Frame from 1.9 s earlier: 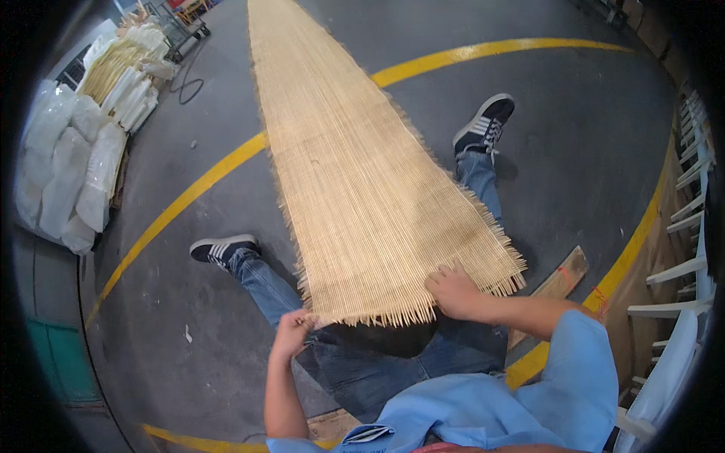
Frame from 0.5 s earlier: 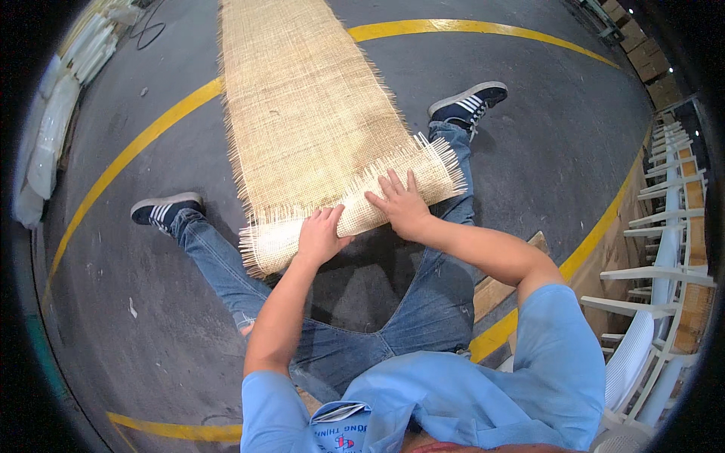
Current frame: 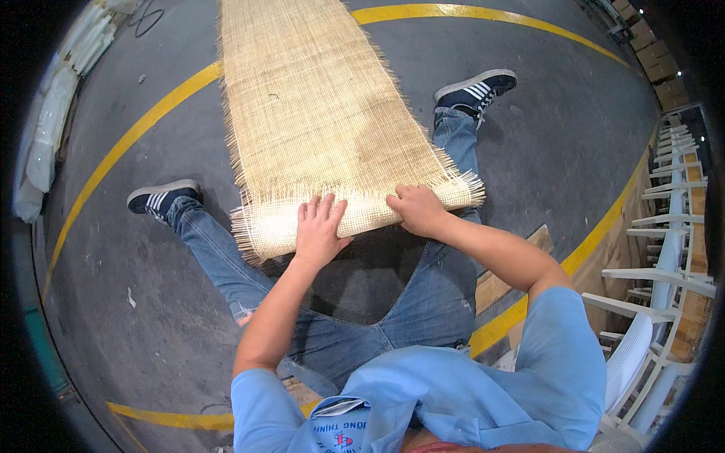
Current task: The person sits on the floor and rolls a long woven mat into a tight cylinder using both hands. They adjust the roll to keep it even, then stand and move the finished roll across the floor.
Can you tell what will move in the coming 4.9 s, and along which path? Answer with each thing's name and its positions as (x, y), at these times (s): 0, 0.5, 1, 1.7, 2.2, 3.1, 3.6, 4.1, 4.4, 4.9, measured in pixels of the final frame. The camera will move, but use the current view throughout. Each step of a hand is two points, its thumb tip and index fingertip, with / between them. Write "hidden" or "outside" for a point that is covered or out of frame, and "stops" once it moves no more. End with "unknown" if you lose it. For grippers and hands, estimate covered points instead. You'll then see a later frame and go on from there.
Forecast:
long woven cane mat: (323, 130) (297, 103) (250, 136) (282, 111) (309, 145) (297, 32) (307, 45) (292, 81) (297, 98) (313, 129)
left hand: (348, 236)/(344, 201) (289, 219)/(286, 194) (251, 294)/(247, 290) (318, 259)/(307, 243) (326, 248)/(313, 231) (261, 180)/(231, 150) (280, 201)/(245, 177) (340, 232)/(321, 210) (340, 248)/(327, 224) (341, 241)/(336, 204)
right hand: (402, 219)/(392, 203) (388, 193)/(383, 176) (342, 254)/(330, 242) (384, 230)/(371, 212) (387, 228)/(368, 204) (359, 127)/(338, 89) (364, 162)/(340, 123) (381, 213)/(363, 185) (378, 234)/(362, 208) (381, 232)/(370, 218)

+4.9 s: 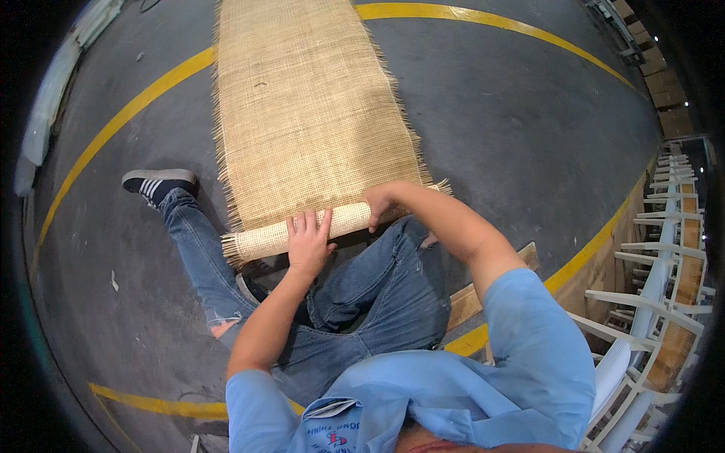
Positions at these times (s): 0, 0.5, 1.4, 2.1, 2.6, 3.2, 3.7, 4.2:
long woven cane mat: (312, 125) (314, 136) (304, 119) (297, 103) (306, 80) (306, 62) (314, 123) (315, 141)
left hand: (331, 241)/(329, 205) (330, 239)/(331, 217) (331, 231)/(325, 205) (314, 215)/(308, 193) (328, 249)/(322, 224) (328, 235)/(320, 196) (325, 230)/(310, 198) (328, 234)/(311, 204)
right hand: (372, 236)/(361, 219) (376, 234)/(363, 205) (360, 224)/(347, 204) (340, 204)/(330, 188) (349, 239)/(337, 222) (341, 238)/(326, 198) (345, 231)/(334, 192) (352, 224)/(344, 192)

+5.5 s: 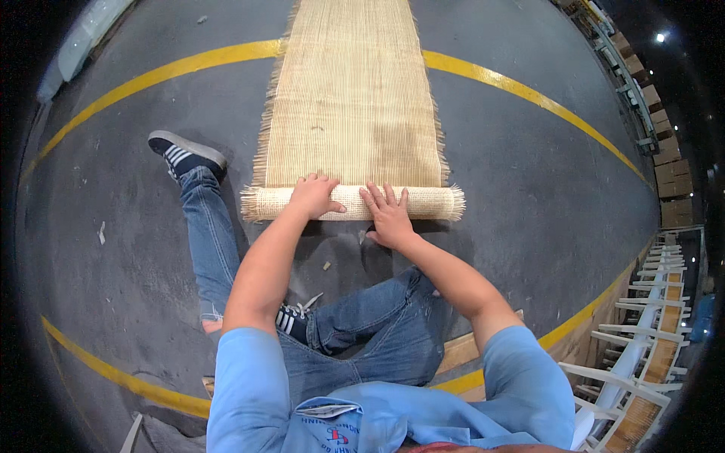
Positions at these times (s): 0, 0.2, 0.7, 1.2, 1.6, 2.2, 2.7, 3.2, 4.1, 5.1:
long woven cane mat: (353, 119) (367, 95) (365, 79) (357, 98) (357, 112) (354, 98) (361, 71) (364, 102) (361, 89) (349, 81)
left hand: (345, 208)/(340, 177) (348, 211)/(347, 168) (329, 217)/(333, 195) (330, 271)/(332, 237) (333, 253)/(331, 212) (341, 227)/(337, 181) (327, 203)/(327, 176) (330, 268)/(327, 248) (318, 255)/(326, 211) (312, 239)/(319, 196)
right hand: (369, 232)/(363, 188) (378, 213)/(368, 168) (376, 215)/(368, 195) (365, 269)/(354, 231) (358, 264)/(353, 216) (377, 240)/(370, 194) (380, 201)/(373, 177) (377, 264)/(371, 242) (362, 246)/(355, 200) (379, 237)/(375, 191)

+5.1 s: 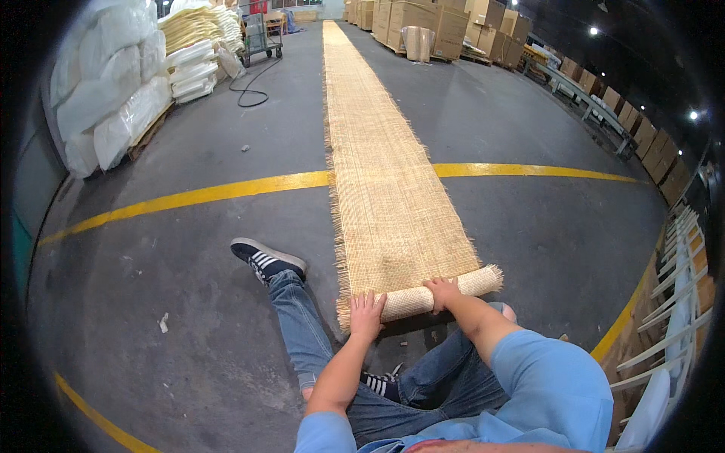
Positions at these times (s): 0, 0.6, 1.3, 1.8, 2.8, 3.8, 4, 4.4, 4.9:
long woven cane mat: (391, 204) (401, 200) (407, 240) (394, 247) (400, 242) (402, 247) (405, 249) (411, 243) (403, 237)
left hand: (384, 326)/(386, 290) (371, 321)/(376, 300) (376, 347)/(374, 326) (363, 342)/(364, 316) (382, 318)/(388, 296) (395, 318)/(388, 291) (394, 333)/(392, 295) (398, 321)/(396, 293) (391, 306)/(383, 275)
right hand: (434, 316)/(423, 283) (432, 307)/(422, 293) (438, 332)/(423, 314) (420, 343)/(411, 305) (460, 307)/(450, 278) (468, 311)/(455, 288) (471, 308)/(456, 293) (474, 306)/(460, 282) (450, 302)/(436, 270)

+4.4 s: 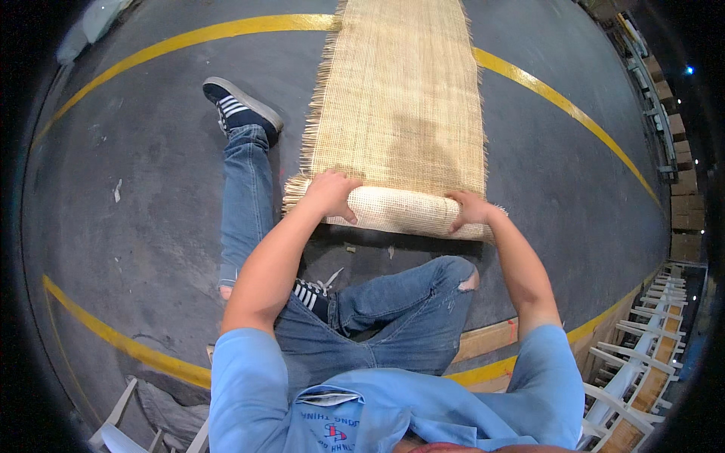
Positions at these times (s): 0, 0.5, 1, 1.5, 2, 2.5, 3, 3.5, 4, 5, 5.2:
long woven cane mat: (399, 125) (391, 115) (387, 91) (389, 107) (393, 128) (390, 110) (390, 90) (398, 92) (391, 139) (392, 107) (383, 110)
left hand: (351, 223)/(360, 184) (348, 200)/(349, 157) (336, 191)/(350, 146) (341, 210)/(341, 182) (355, 268)/(368, 221) (360, 214)/(356, 170) (343, 203)/(359, 155) (345, 191)/(355, 150) (334, 263)/(339, 225) (359, 204)/(366, 157) (350, 206)/(364, 158)
right hand: (452, 233)/(445, 194) (425, 215)/(422, 168) (422, 204)/(417, 154) (426, 213)/(422, 186) (429, 250)/(414, 224) (400, 243)/(407, 189) (404, 197)/(399, 152) (422, 192)/(419, 156) (421, 254)/(412, 224) (412, 208)/(412, 159) (409, 214)/(409, 162)

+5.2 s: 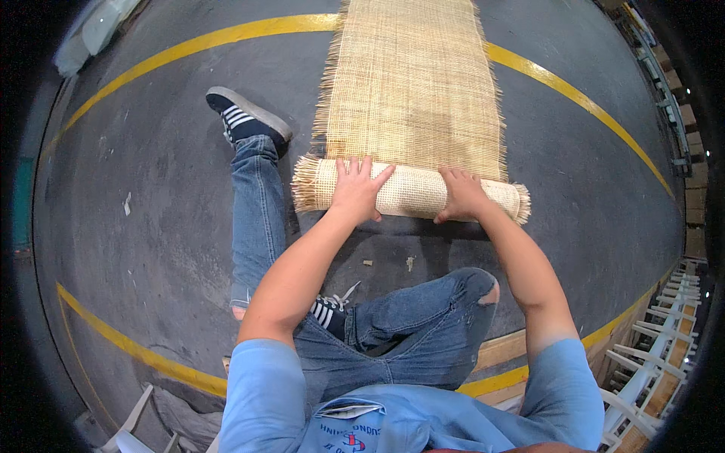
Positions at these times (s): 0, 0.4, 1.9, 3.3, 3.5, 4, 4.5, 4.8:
long woven cane mat: (413, 113) (407, 137) (400, 161) (408, 163) (420, 149) (438, 83) (453, 87) (456, 86)
left hand: (377, 214)/(393, 164) (381, 219)/(397, 185) (398, 249)/(404, 230) (396, 252)/(407, 233) (399, 255)/(411, 231) (388, 263)/(403, 228) stops
right hand: (438, 224)/(440, 168) (450, 230)/(446, 187) (343, 198)/(342, 193) (308, 169)/(312, 162) (310, 142)/(310, 135) (456, 209)/(461, 204) (481, 218)/(483, 219) (480, 218)/(481, 221)

